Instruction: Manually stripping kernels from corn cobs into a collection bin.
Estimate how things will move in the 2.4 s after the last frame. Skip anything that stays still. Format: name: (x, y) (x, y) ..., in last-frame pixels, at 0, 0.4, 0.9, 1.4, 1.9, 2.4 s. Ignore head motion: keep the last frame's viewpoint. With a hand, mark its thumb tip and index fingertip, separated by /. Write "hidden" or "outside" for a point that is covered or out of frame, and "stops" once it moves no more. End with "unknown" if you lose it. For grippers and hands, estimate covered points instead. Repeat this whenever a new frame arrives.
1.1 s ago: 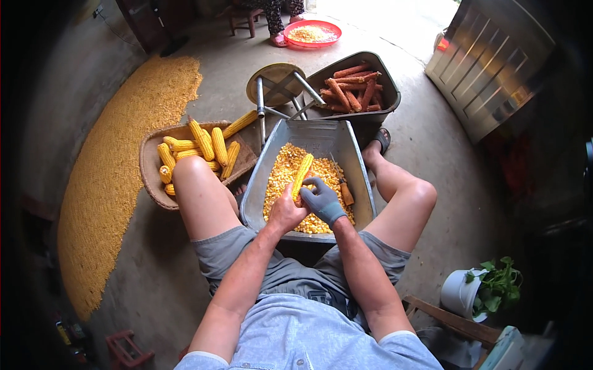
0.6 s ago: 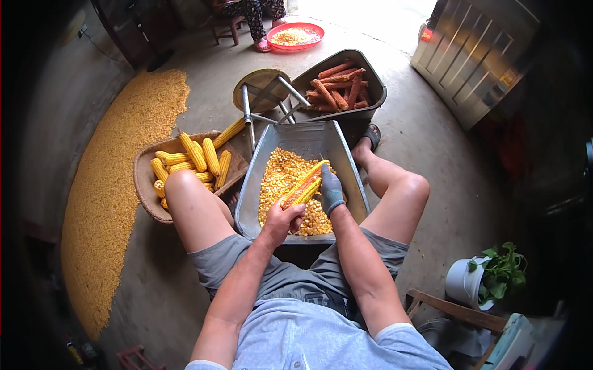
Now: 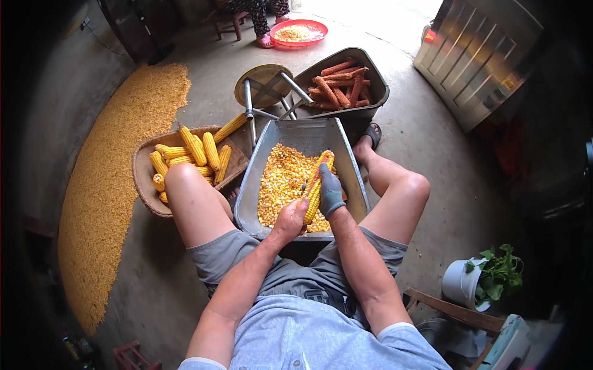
partly shelled yellow corn cob: (317, 186) (316, 186) (317, 190) (295, 182) (297, 185) (293, 187)
left hand: (307, 200)/(311, 212) (300, 198)/(305, 214) (304, 199)/(304, 212) (295, 187)/(303, 199) (303, 189)/(303, 198) (294, 185)/(296, 198)
right hand: (324, 164)/(317, 168) (325, 164)/(316, 170) (316, 167)/(309, 175) (297, 188)/(302, 182) (298, 210)/(305, 200) (295, 215)/(304, 200)

